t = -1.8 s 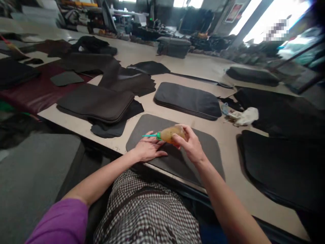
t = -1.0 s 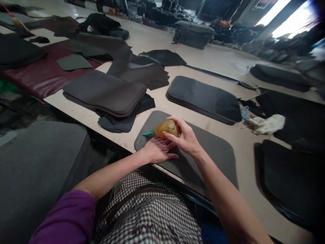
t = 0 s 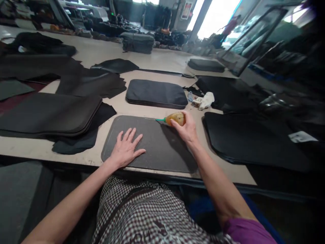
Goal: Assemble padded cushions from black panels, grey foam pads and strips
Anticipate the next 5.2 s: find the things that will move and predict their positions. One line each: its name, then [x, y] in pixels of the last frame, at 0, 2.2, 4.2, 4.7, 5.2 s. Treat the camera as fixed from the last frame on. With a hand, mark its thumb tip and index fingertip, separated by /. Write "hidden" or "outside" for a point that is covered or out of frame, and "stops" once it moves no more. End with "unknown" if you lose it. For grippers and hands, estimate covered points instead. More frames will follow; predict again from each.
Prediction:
amber glue bottle with green nozzle: [175, 120] [235, 171] hidden hidden [256, 173]
left hand: [144, 150]/[142, 136] [119, 143]/[114, 138] [105, 119]/[103, 125] [103, 114]/[102, 118] [116, 113]/[115, 115]
right hand: [171, 121]/[178, 114] [250, 179]/[252, 169] unknown

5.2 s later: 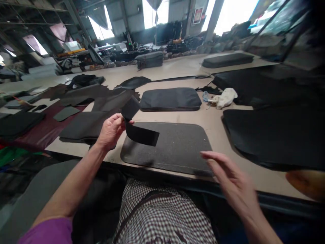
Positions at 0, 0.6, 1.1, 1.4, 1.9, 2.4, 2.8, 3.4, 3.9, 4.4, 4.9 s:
black fabric strip: [133, 129] [185, 174] [186, 158] [187, 148] [184, 147] stops
black fabric strip: hidden hidden hidden hidden hidden hidden hidden hidden hidden [123, 119] [157, 179]
left hand: [126, 117]/[126, 119] [171, 155]/[172, 156] [181, 130]/[176, 133] [180, 123]/[177, 125] [180, 125]/[178, 124] [183, 128]/[179, 129] [182, 130]/[180, 129] [123, 124]/[124, 127] [122, 125]/[121, 129] [114, 120]/[113, 118] [153, 166]/[153, 167]
right hand: [201, 161]/[192, 155] [178, 167]/[173, 174] [189, 170]/[186, 164] [195, 161]/[194, 152] [189, 161]/[187, 159] [186, 164]/[185, 165] [186, 166]/[185, 167] [180, 164]/[181, 166] [180, 169]/[180, 168] [172, 155]/[168, 151] [161, 155]/[156, 158]

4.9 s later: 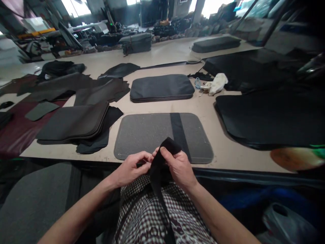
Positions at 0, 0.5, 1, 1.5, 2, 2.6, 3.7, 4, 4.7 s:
black fabric strip: [156, 175] [144, 146] [138, 127] [134, 130] [129, 136] [132, 137] [162, 138] stops
black lining sheet with printed lettering: [269, 119] [269, 119] [269, 119] [269, 119] [269, 119] [269, 119] [269, 119] [269, 119] outside
left hand: [151, 163]/[151, 163] [140, 128]/[139, 131] [140, 114]/[139, 116] [141, 115]/[141, 114] [141, 121]/[141, 119] [141, 121]/[141, 119] [142, 121]/[142, 117] [167, 122]/[168, 117] [221, 127]/[219, 124]
right hand: [160, 150]/[154, 154] [146, 148]/[145, 142] [143, 144]/[143, 138] [141, 146]/[143, 141] [139, 151]/[140, 147] [140, 153]/[138, 150] [228, 135]/[233, 121] [245, 130]/[239, 127] [259, 115]/[260, 125]

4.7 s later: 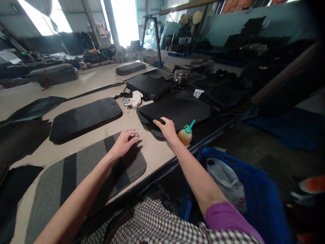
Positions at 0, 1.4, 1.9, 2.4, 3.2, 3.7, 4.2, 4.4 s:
black lining sheet with printed lettering: [174, 112] [138, 126] [121, 141] [84, 177] [94, 173] [107, 164] [111, 165] [111, 165]
left hand: [138, 138]/[138, 135] [111, 131]/[110, 131] [77, 150]/[78, 149] [35, 202]/[32, 197] unknown
right hand: [154, 120]/[160, 125] [164, 116]/[172, 112] [150, 122]/[152, 124] [130, 149]/[137, 149] [134, 152]/[140, 153] [133, 154]/[140, 152] stops

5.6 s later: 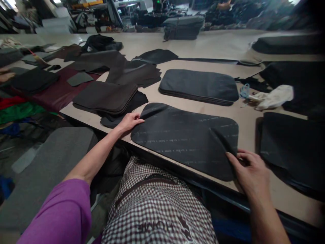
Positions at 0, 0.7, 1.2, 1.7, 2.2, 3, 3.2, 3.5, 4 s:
dark padded panel with rounded corners: [106, 96] [106, 96] [106, 96] [106, 96] [106, 96] [102, 95] [101, 94] [102, 94] [134, 78]
left hand: [144, 121]/[136, 122] [144, 121]/[136, 122] [144, 120]/[142, 112] [159, 118]/[159, 111] [157, 118]/[155, 107] [127, 96]/[123, 93] [124, 95]/[122, 92] [121, 97]/[122, 89] [139, 64]/[137, 60]
right hand: [229, 154]/[236, 158] [230, 153]/[235, 159] [229, 153]/[228, 144] [224, 139]/[224, 133] [209, 133]/[215, 124] [208, 133]/[214, 124] [208, 133]/[214, 124] [208, 132]/[213, 124] [210, 130]/[210, 124]

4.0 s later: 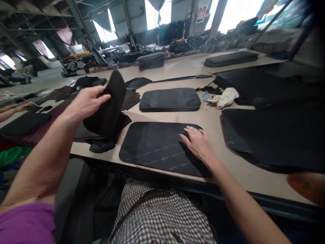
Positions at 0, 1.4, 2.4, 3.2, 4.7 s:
amber glue bottle with green nozzle: [309, 186] [309, 186] [319, 186] [139, 140] [146, 118]
dark padded panel with rounded corners: [108, 108] [163, 144] [160, 145] stops
left hand: [110, 98]/[109, 96] [131, 136]/[126, 136] [155, 159]/[159, 146] [156, 156]/[157, 147] [156, 155]/[157, 144]
right hand: [182, 135]/[183, 130] [202, 149]/[209, 144] [291, 177]/outside [139, 140]/[143, 131] [141, 116]/[148, 113]

